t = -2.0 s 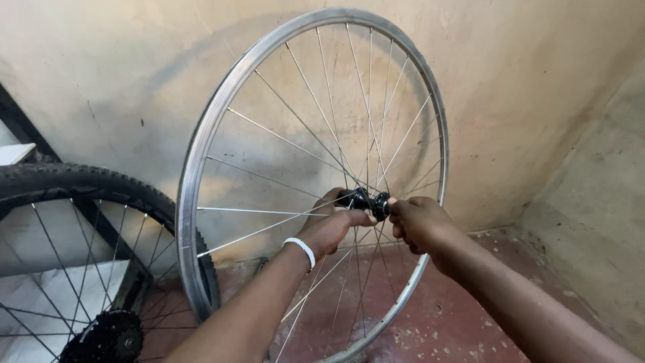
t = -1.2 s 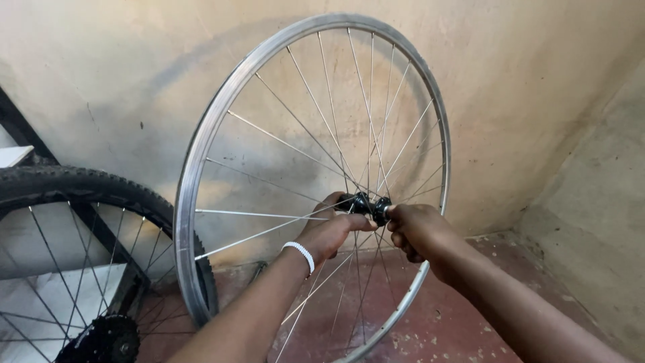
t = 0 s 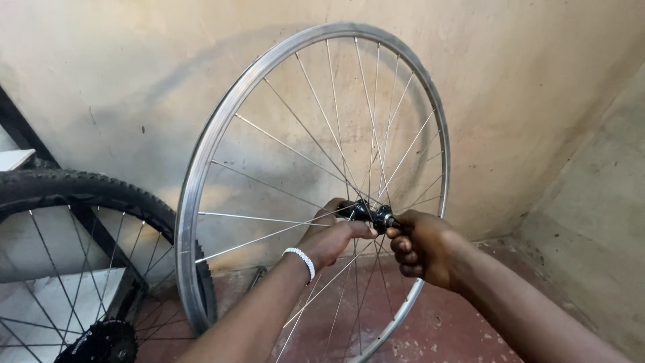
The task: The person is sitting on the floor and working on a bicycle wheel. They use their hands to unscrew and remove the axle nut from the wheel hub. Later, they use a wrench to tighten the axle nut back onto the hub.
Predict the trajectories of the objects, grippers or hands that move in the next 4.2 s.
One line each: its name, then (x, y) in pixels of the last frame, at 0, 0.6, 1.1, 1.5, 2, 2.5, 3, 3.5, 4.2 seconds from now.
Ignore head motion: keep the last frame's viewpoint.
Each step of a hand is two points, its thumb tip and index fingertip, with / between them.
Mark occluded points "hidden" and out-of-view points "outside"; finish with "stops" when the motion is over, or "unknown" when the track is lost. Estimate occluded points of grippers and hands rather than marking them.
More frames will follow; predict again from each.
right hand: (397, 216)/(392, 232) (393, 220)/(391, 236) (390, 225)/(391, 242) (387, 224)/(392, 239) (383, 227)/(392, 240) (386, 230)/(392, 246) (381, 234)/(393, 243) (390, 231)/(395, 241) (391, 221)/(391, 240)

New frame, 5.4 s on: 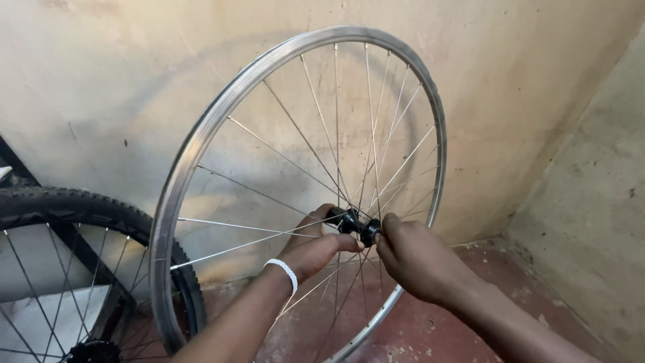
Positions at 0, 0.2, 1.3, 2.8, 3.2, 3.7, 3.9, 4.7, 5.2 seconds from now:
small metal axle nut: hidden hidden hidden (400, 244) (392, 238) (387, 240) (388, 237) (386, 232) (384, 230)
left hand: (356, 247)/(343, 217) (355, 246)/(346, 220) (372, 242)/(346, 209) (369, 249)/(339, 215) (366, 248)/(340, 215) (367, 250)/(338, 216) (363, 247)/(336, 216) stops
right hand: (376, 238)/(388, 249) (376, 243)/(387, 245) (381, 227)/(381, 238) (413, 246)/(396, 236) (404, 239)/(393, 229) (396, 240)/(395, 238) (394, 239)/(396, 235) (386, 241)/(391, 232) (386, 242)/(386, 229)

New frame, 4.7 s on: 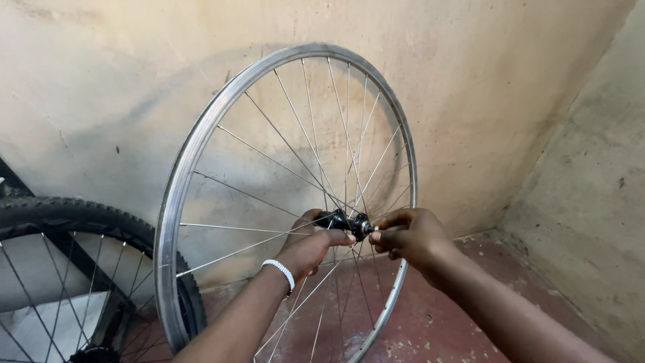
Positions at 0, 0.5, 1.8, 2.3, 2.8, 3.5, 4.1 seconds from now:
right hand: (376, 238)/(382, 229) (376, 239)/(376, 226) (392, 238)/(387, 231) (388, 223)/(386, 221) (381, 229)/(381, 223) (379, 237)/(380, 229) (373, 232)/(379, 235)

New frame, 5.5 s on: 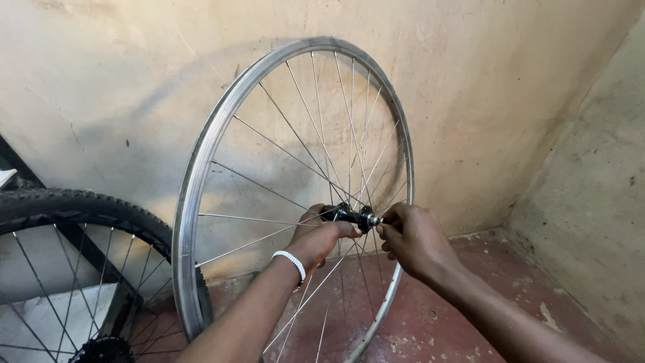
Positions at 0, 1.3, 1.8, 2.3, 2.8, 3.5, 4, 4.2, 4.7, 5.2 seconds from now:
left hand: (360, 234)/(336, 212) (358, 234)/(339, 215) (356, 233)/(344, 221) (356, 230)/(344, 219) (357, 232)/(345, 218) (363, 234)/(343, 212) (364, 239)/(344, 216) (362, 236)/(341, 214) (358, 235)/(343, 218) (359, 235)/(347, 222)
right hand: (384, 230)/(382, 225) (383, 230)/(384, 225) (384, 228)/(383, 221) (384, 228)/(383, 220) (379, 221)/(383, 231) (384, 209)/(381, 238) (380, 213)/(385, 224) (385, 213)/(391, 217) (388, 221)/(389, 216) (385, 221)/(390, 218)

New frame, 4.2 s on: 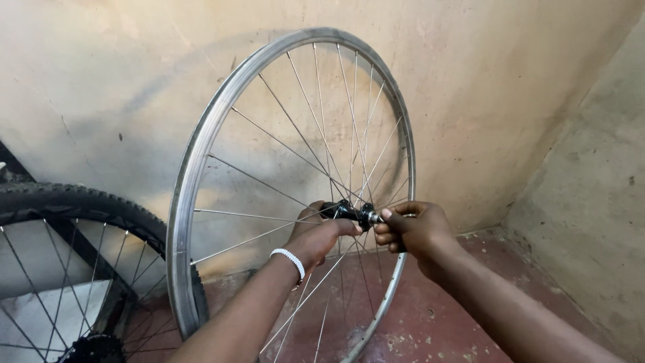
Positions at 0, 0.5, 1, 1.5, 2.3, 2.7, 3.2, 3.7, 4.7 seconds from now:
right hand: (384, 211)/(390, 215) (387, 219)/(388, 214) (384, 220)/(389, 216) (381, 230)/(385, 218) (385, 229)/(385, 217) (386, 228)/(386, 227) (371, 230)/(377, 229) (379, 222)/(375, 237) (378, 224)/(384, 229)

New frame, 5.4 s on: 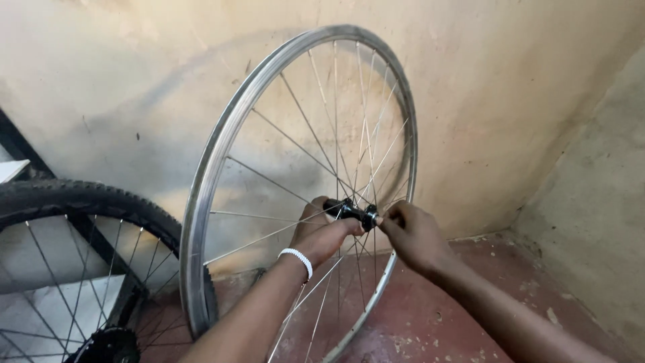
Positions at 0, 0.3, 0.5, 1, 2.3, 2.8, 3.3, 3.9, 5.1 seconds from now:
small metal axle nut: (379, 220) (382, 222) (387, 220) (391, 230) (402, 227) (398, 224) (391, 220) stops
left hand: (365, 233)/(345, 210) (369, 233)/(338, 199) (367, 234)/(338, 199) (366, 236)/(340, 199) (365, 231)/(334, 204) (368, 232)/(336, 205) (375, 231)/(341, 204) (380, 227)/(346, 204) (381, 228)/(346, 206)
right hand: (383, 228)/(387, 229) (388, 217)/(387, 233) (392, 216)/(388, 230) (392, 227)/(401, 231) (410, 223)/(408, 215) (405, 225)/(400, 215) (397, 221)/(399, 211) stops

